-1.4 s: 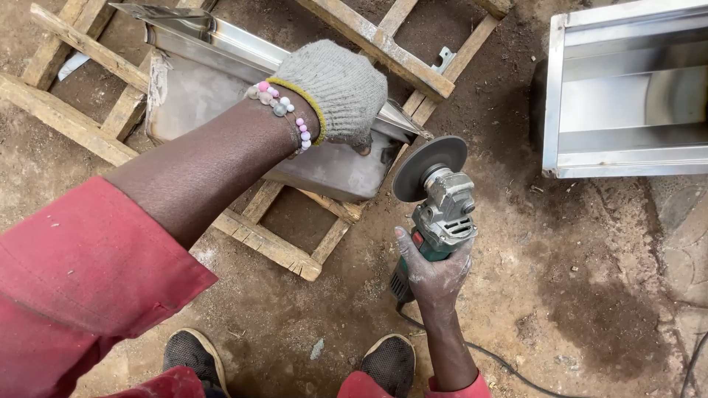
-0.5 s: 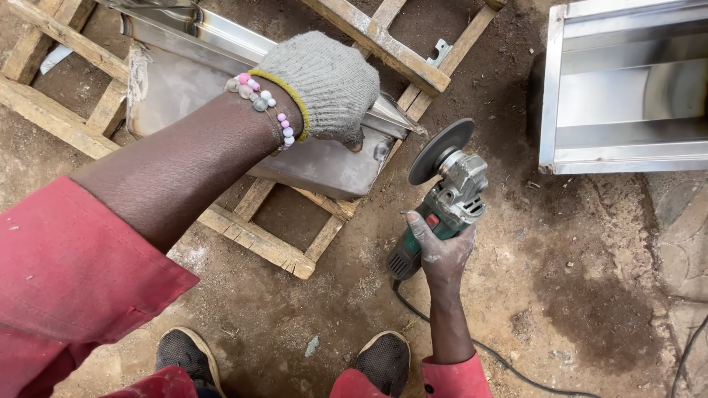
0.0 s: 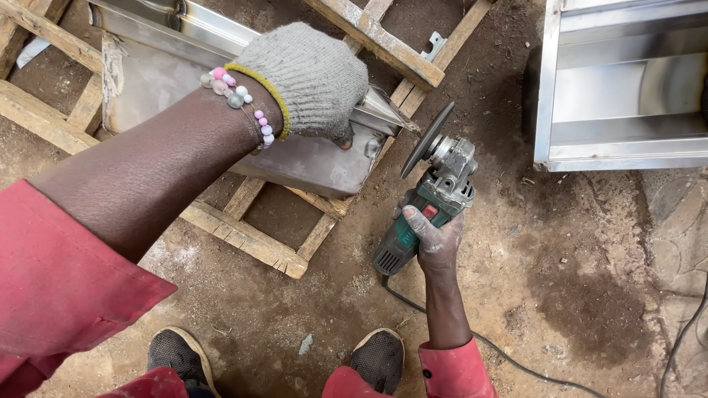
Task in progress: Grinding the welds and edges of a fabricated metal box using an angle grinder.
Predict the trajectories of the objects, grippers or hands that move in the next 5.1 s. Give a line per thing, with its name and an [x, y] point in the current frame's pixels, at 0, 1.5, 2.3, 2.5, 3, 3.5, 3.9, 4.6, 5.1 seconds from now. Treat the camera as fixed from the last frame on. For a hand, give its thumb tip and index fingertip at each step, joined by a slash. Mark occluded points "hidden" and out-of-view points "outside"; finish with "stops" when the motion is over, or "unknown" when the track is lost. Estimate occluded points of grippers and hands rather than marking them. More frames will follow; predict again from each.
green corded angle grinder: [435, 197] [444, 193] [455, 194] [458, 194] [478, 255] [448, 245] [454, 236] [483, 233] [464, 227]
welded stainless steel box: [241, 99] [236, 95] [240, 94] [241, 95] [249, 96] [255, 104] [251, 100] [256, 96] [250, 99]
left hand: [350, 144]/[333, 100] [349, 141]/[328, 100] [356, 142]/[338, 91] [355, 156]/[337, 90] [319, 235]/[313, 189] [327, 215]/[322, 187] [330, 198]/[326, 183] [331, 188]/[329, 178] [330, 187]/[324, 182]
right hand: [406, 208]/[423, 188] [410, 205]/[436, 191] [406, 201]/[485, 193] [404, 198]/[481, 196] [422, 256]/[493, 252] [404, 260]/[468, 258] [410, 254]/[471, 254] [432, 252]/[494, 241] [422, 250]/[482, 238]

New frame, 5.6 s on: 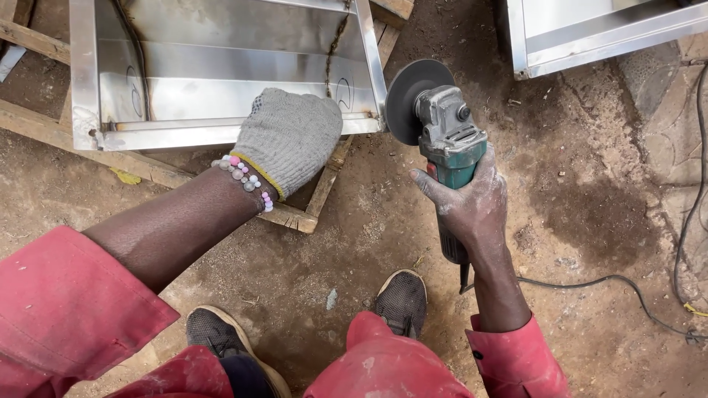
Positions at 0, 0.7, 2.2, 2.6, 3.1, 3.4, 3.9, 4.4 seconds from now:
green corded angle grinder: [449, 146] [482, 208] [466, 178] [503, 227] [457, 227] [469, 217] [444, 172] [424, 122]
welded stainless steel box: [227, 66] [239, 136] [242, 94] [158, 131] [191, 214] [214, 150] [228, 127] [242, 124]
left hand: [315, 142]/[312, 134] [314, 87]/[256, 105] [284, 16]/[238, 31] [245, 45]/[179, 60] [262, 138]/[199, 176] [215, 92]/[191, 121] [237, 117]/[222, 103] [239, 93]/[222, 98]
right hand: [410, 175]/[459, 157] [446, 223]/[474, 206] [428, 201]/[456, 169] [462, 249]/[477, 227] [436, 263]/[452, 211] [440, 256]/[458, 201] [401, 212]/[450, 156] [391, 179]/[458, 103]

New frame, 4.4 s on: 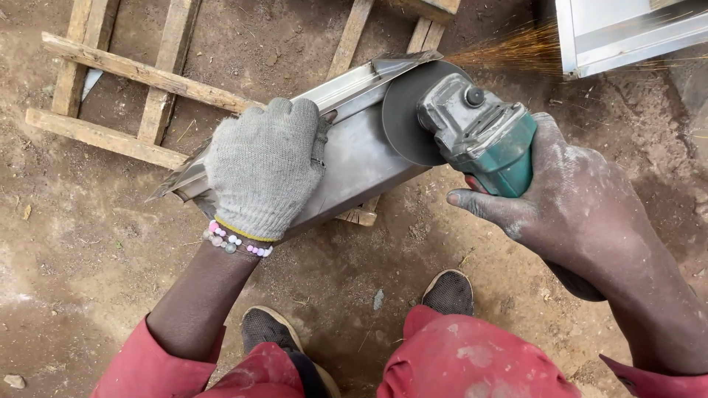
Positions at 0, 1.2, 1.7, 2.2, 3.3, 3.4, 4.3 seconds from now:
green corded angle grinder: [487, 144] [487, 183] [466, 188] [448, 155] [464, 218] [456, 207] [438, 224]
welded stainless steel box: [315, 149] [299, 143] [303, 143] [302, 146] [308, 137] [311, 129] [317, 143]
left hand: [314, 121]/[299, 127] [303, 137]/[288, 150] [309, 131]/[289, 141] [307, 137]/[288, 145] [301, 150]/[292, 146] [320, 131]/[298, 141] [297, 131]/[283, 143]
right hand: [458, 198]/[518, 124] [450, 227]/[529, 183] [438, 232]/[494, 203] [427, 206]/[487, 165] [439, 255]/[482, 246] [423, 259]/[468, 251] [416, 265]/[484, 227]

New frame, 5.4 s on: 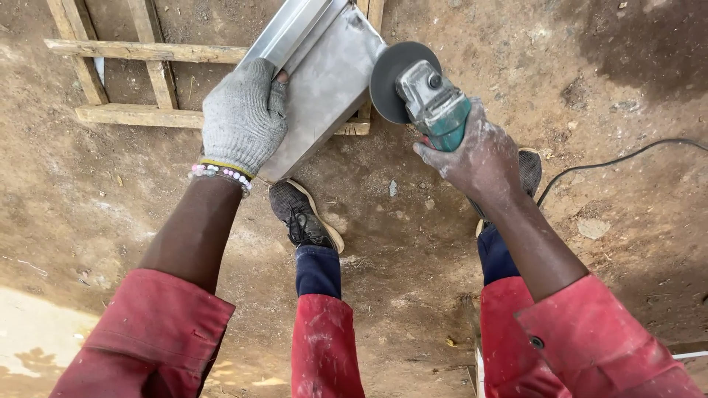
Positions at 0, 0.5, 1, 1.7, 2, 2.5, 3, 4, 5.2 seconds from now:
green corded angle grinder: [435, 111] [422, 106] [471, 198] [421, 167] [416, 178] [441, 204] [400, 195] [409, 188] [402, 131]
welded stainless steel box: [308, 80] [304, 84] [306, 133] [292, 133] [290, 132] [288, 135] [291, 131] [258, 81] [255, 84]
left hand: [280, 74]/[268, 90] [295, 73]/[271, 96] [273, 98]/[245, 101] [268, 110]/[222, 127] [269, 111]/[222, 126] [266, 103]/[229, 105] [261, 104]/[230, 99] [202, 72]/[180, 52] [202, 83]/[188, 62]
right hand: [417, 145]/[475, 103] [401, 146]/[468, 101] [440, 221]/[510, 193] [405, 201]/[448, 174] [402, 206]/[444, 176] [420, 231]/[470, 197] [391, 220]/[426, 181] [396, 221]/[439, 176] [393, 170]/[439, 142]

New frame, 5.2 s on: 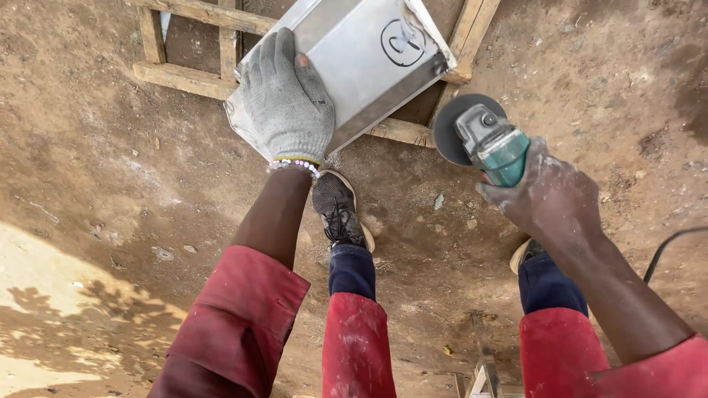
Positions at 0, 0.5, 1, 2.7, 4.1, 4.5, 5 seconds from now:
green corded angle grinder: [493, 146] [505, 207] [524, 222] [488, 175] [470, 191] [455, 192] [544, 172]
welded stainless steel box: [341, 64] [329, 77] [285, 45] [375, 107] stops
left hand: [300, 58]/[286, 29] [370, 175]/[361, 175] [295, 108]/[289, 106] [277, 43]/[279, 35] [280, 61]/[284, 62] [277, 60]/[282, 57] [278, 56]/[280, 33]
right hand: [476, 187]/[531, 165] [480, 232]/[539, 209] [493, 249]/[535, 240] [460, 200]/[521, 181] [444, 214]/[506, 196] [437, 217]/[488, 199] [507, 198]/[560, 184]

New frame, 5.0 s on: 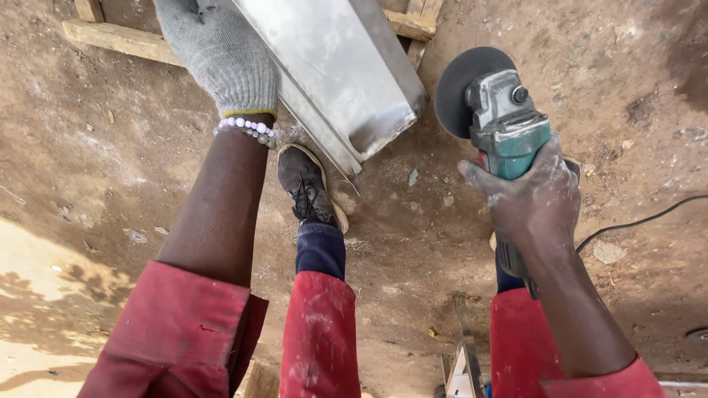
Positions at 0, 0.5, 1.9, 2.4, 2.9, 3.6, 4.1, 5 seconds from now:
green corded angle grinder: [507, 133] [492, 97] [475, 96] [514, 109] [531, 182] [438, 34] [412, 35] [419, 16]
welded stainless steel box: [326, 61] [323, 51] [310, 34] [312, 25] [301, 40] [322, 63] [310, 63] [315, 64]
left hand: outside outside outside outside [293, 59]/[281, 55] [314, 74]/[289, 83] [316, 79]/[294, 89] [317, 76]/[286, 89]
right hand: [465, 163]/[526, 148] [458, 130]/[509, 101] [448, 126]/[485, 100] [475, 130]/[520, 112] [490, 207]/[532, 181] [423, 105]/[493, 33] [406, 99]/[470, 27] [411, 97]/[484, 24]

